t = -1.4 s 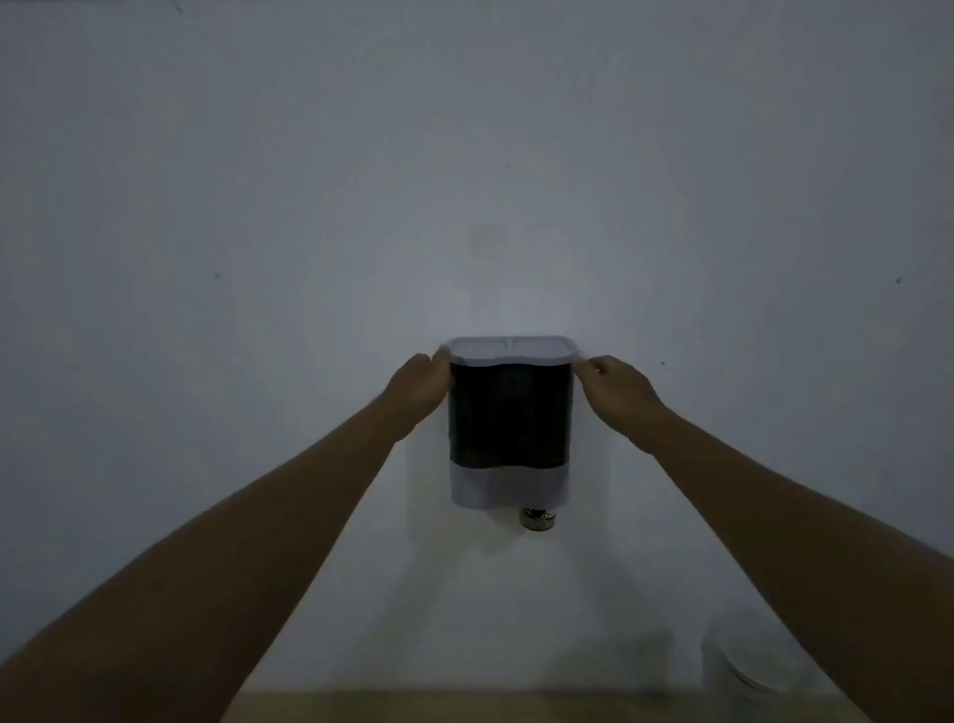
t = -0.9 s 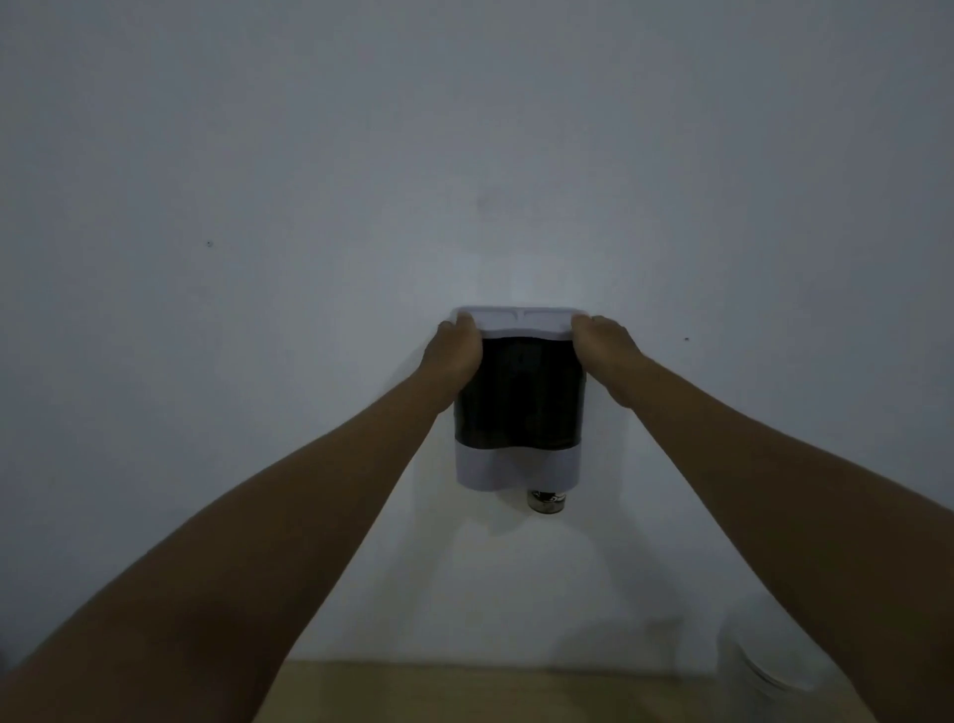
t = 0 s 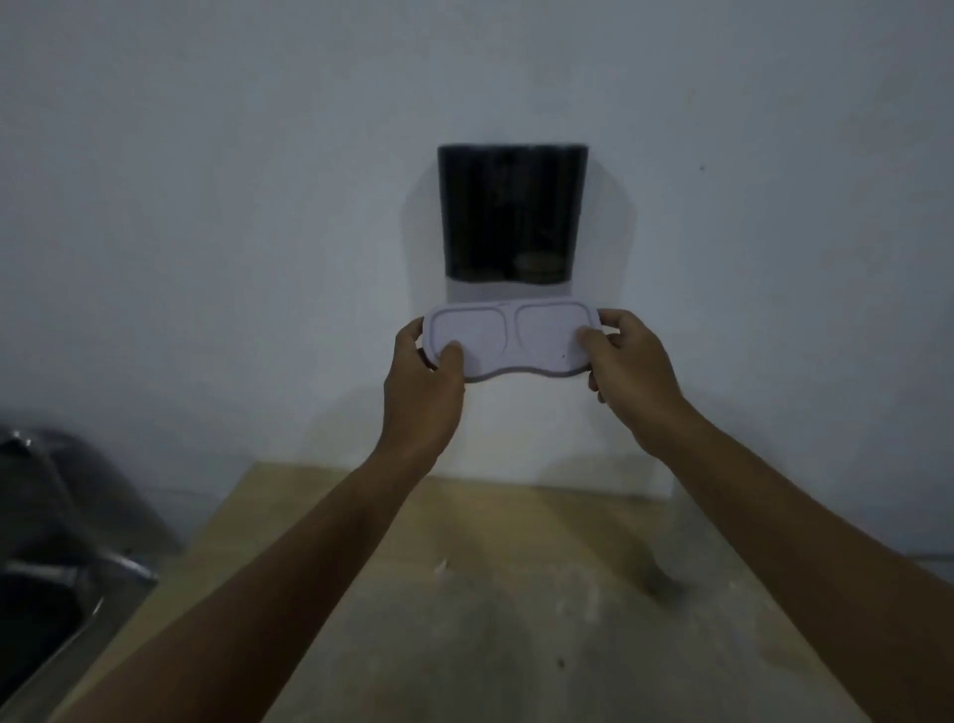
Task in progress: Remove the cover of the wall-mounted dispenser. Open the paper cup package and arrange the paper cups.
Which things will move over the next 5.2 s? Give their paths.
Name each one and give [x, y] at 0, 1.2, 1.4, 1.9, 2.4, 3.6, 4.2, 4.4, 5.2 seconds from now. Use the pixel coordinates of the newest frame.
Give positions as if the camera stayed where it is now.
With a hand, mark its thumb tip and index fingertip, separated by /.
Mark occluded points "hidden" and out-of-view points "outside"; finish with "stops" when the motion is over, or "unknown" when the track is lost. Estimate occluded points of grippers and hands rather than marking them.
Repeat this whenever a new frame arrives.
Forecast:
lavender dispenser lid: [511, 337] [494, 588] [506, 582] stops
clear plastic cup sleeve: [701, 537] [701, 537] [701, 537] [708, 492] [642, 516] [614, 527] [618, 537] [616, 543] [622, 590]
stack of beige printed paper cups: [717, 500] [717, 500] [717, 500] [706, 481] [638, 503] [616, 532] [618, 527] [616, 525] [620, 539]
stack of dark printed paper cups: hidden [668, 562] [661, 566] [643, 576] [624, 588] [606, 612] [610, 619] [608, 622] hidden
left hand: [451, 343]/[431, 316] [459, 583]/[434, 566] [552, 539]/[527, 501] [710, 500]/[683, 430] [674, 523]/[638, 459] [635, 619]/[606, 545] [633, 552]/[601, 495] [632, 558]/[595, 506] [654, 593]/[614, 528]
right hand: [585, 327]/[585, 315] [546, 585]/[558, 573] [597, 492]/[592, 475] [717, 496]/[710, 492] [707, 456]/[708, 467] [610, 574]/[625, 527] [613, 583]/[626, 530] [611, 574]/[627, 533] [607, 597]/[613, 570]

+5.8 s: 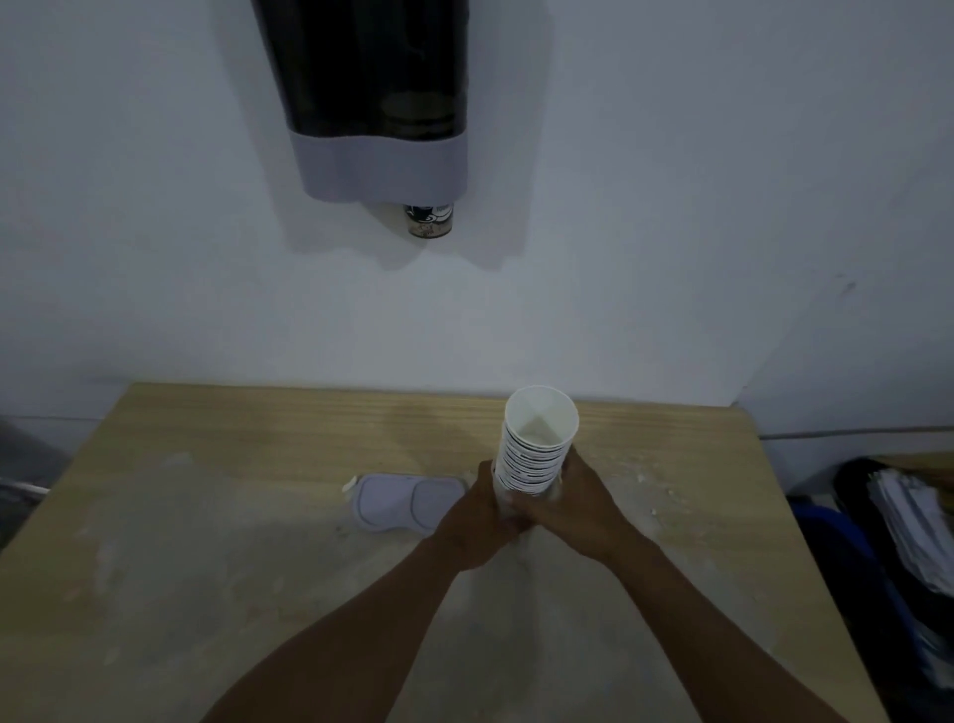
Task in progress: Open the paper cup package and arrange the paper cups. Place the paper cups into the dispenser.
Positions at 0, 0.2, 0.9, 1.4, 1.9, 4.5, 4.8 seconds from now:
clear plastic cup sleeve: [522, 507] [519, 489] [512, 502] [506, 496] [452, 386] [340, 288] [343, 279]
stack of beige printed paper cups: [534, 444] [545, 404] [596, 336] [646, 321] [594, 153] [277, 36] [277, 36]
stack of dark printed paper cups: hidden [514, 501] [513, 494] [506, 493] [452, 386] [344, 275] [362, 274]
left hand: [540, 516]/[511, 458] [542, 511]/[523, 444] [563, 443]/[549, 404] [535, 448]/[508, 422] [455, 335]/[470, 326] [361, 252]/[371, 235] [302, 201]/[347, 195]
right hand: [505, 500]/[533, 430] [511, 453]/[532, 411] [568, 365]/[563, 363] [668, 288]/[629, 300] [643, 66]/[549, 117] [522, 203]/[503, 228] [461, 195]/[434, 214]

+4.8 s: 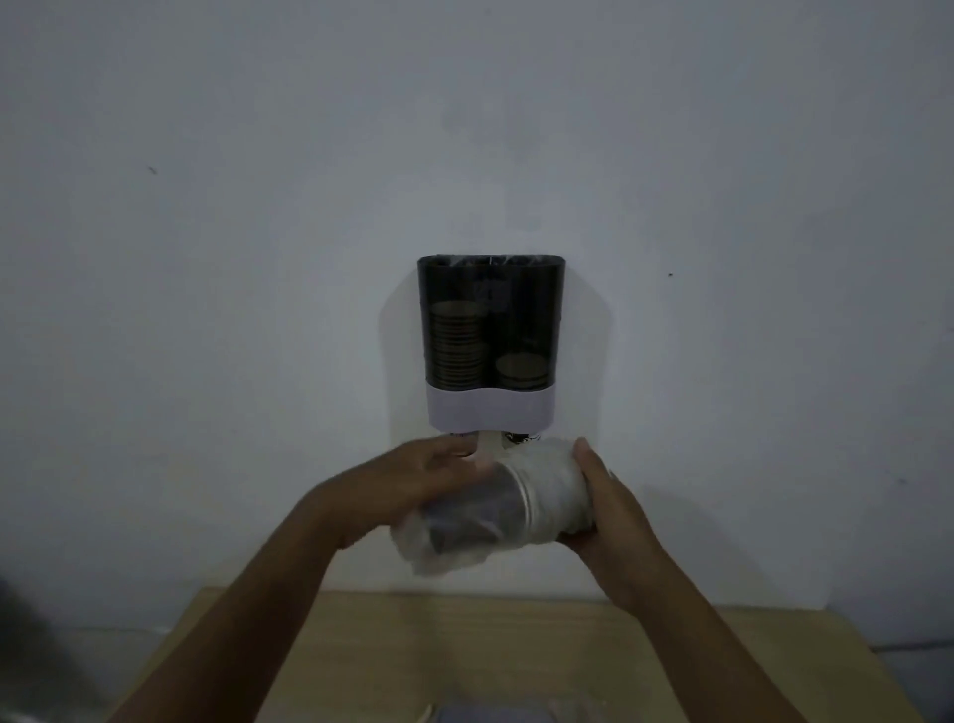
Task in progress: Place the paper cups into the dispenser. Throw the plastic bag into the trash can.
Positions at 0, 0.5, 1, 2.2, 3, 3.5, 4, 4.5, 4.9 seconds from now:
clear plastic cup sleeve: [492, 507] [491, 458] [468, 434] [484, 434] [439, 433] [420, 449] [430, 451] [516, 480] [538, 495]
stack of dark printed paper cups: [507, 502] [507, 460] [508, 464] [540, 446] [604, 168] [535, 233] [526, 346] stops
left hand: [496, 464]/[491, 440] [385, 403]/[412, 424] [393, 390]/[410, 386] [419, 389]/[442, 385] [362, 423]/[390, 404] [345, 441]/[367, 425] [357, 444]/[375, 431] [451, 460]/[475, 455] [384, 457]/[378, 468]
right hand: [582, 442]/[546, 446] [612, 449]/[576, 442] [580, 469]/[535, 460] [587, 468]/[564, 460] [634, 118]/[686, 126] [511, 207]/[547, 185] [526, 235]/[539, 244] [571, 451]/[562, 461] [713, 453]/[708, 450]

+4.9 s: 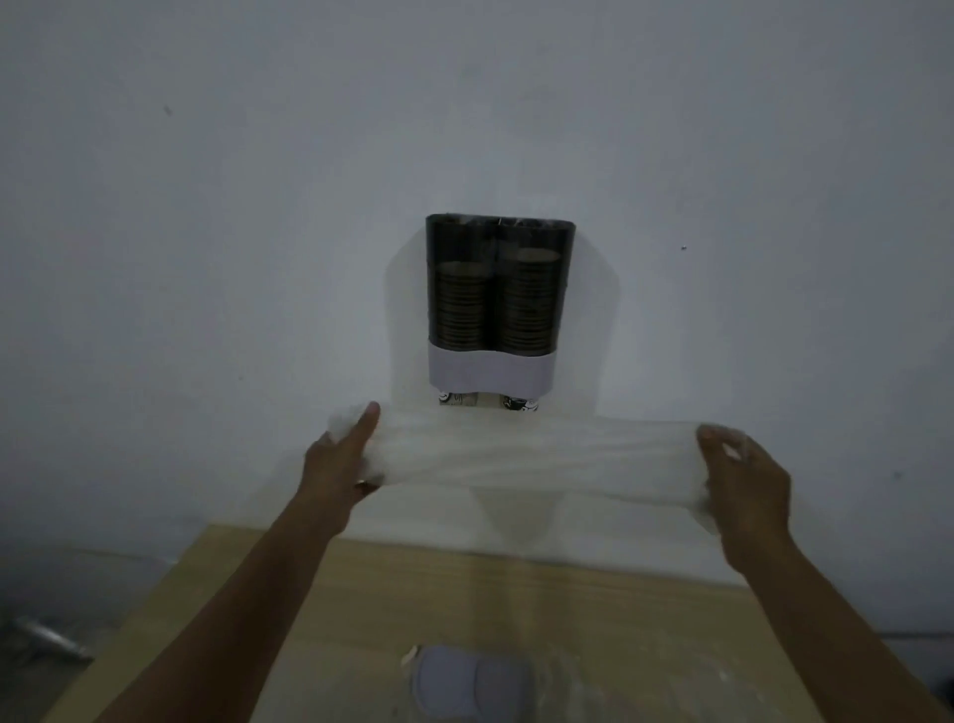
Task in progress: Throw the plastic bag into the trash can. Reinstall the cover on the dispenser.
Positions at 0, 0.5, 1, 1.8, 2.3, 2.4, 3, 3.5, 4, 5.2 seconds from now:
clear plastic cup sleeve: [529, 456] [559, 492] [599, 567] [663, 669] [619, 643] [615, 640] [615, 714] outside outside hidden
left hand: [381, 409]/[376, 420] [363, 469]/[336, 508] [584, 566]/[574, 585] [697, 584]/[681, 545] [626, 588]/[605, 534] [614, 612]/[612, 573] [589, 698]/[600, 628] outside outside outside
right hand: [706, 428]/[701, 425] [764, 415]/[748, 425] [768, 441]/[807, 437] [701, 593]/[673, 584] [612, 721]/[616, 673] outside/[624, 675] [648, 703]/[626, 658] outside outside outside

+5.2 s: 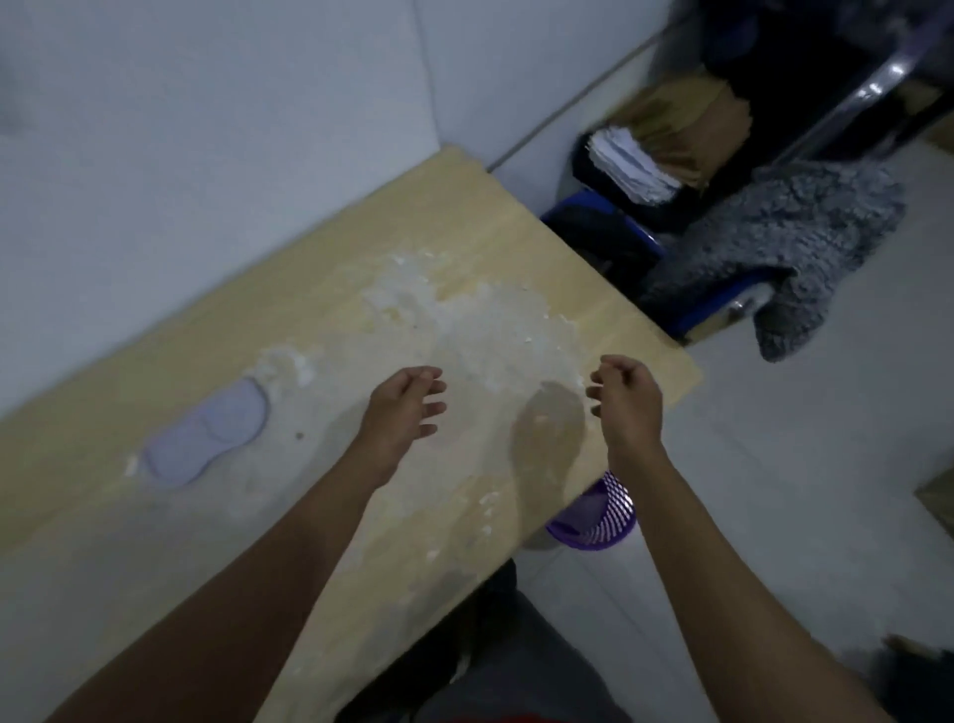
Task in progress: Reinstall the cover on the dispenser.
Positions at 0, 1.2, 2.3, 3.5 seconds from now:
lavender dispenser lid: [206, 432] [173, 423] hidden hidden
left hand: [427, 372]/[443, 375] [118, 458]/[116, 453] unknown
right hand: [611, 370]/[602, 362] [225, 400]/[230, 381] unknown

